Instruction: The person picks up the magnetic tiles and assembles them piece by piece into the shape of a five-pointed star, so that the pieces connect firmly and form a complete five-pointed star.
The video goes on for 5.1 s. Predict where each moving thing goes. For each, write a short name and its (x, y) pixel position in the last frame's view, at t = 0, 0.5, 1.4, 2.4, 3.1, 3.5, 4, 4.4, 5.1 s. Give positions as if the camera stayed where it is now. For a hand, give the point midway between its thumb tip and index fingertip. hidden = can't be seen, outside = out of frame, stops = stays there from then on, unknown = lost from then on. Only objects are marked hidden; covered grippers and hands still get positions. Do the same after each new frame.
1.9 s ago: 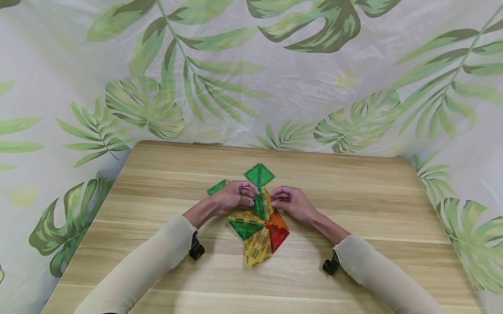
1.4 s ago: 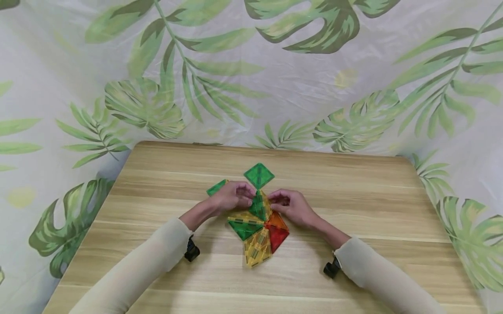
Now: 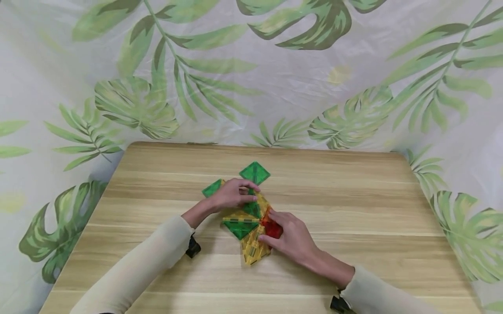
left hand: (249, 195) (243, 196) (223, 212) (234, 170) (238, 174) (239, 173) (237, 171) (239, 171) (243, 173)
right hand: (253, 224) (253, 221) (256, 209) (262, 174) (257, 174) (257, 175) (257, 175) (256, 175) (250, 171)

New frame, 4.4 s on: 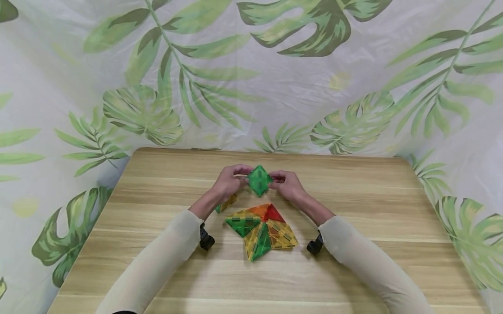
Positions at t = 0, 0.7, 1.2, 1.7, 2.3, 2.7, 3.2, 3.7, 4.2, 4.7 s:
green magnetic tile diamond: (260, 181) (260, 180) (260, 180) (261, 181) (256, 193) (257, 199) (257, 201) (258, 202) (257, 204) (248, 216)
left hand: (242, 175) (246, 177) (247, 177) (246, 178) (240, 192) (241, 198) (241, 200) (246, 190) (249, 194) (231, 210)
right hand: (259, 179) (253, 175) (255, 175) (258, 177) (255, 192) (256, 196) (256, 198) (265, 214) (271, 232) (277, 216)

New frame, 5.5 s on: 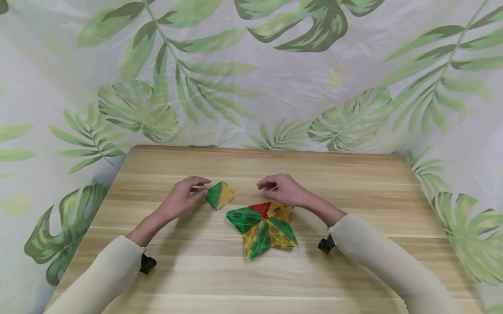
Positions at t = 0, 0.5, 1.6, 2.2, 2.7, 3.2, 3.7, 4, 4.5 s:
green and yellow magnetic tile diamond: (220, 194) (220, 195) (226, 196) (229, 195) (232, 193) (239, 185) (252, 191) (255, 194) (260, 197)
left hand: (201, 187) (203, 191) (209, 191) (212, 187) (214, 186) (222, 180) (233, 186) (238, 192) (243, 196)
right hand: (251, 189) (234, 187) (232, 189) (234, 190) (235, 189) (241, 181) (252, 186) (256, 189) (258, 192)

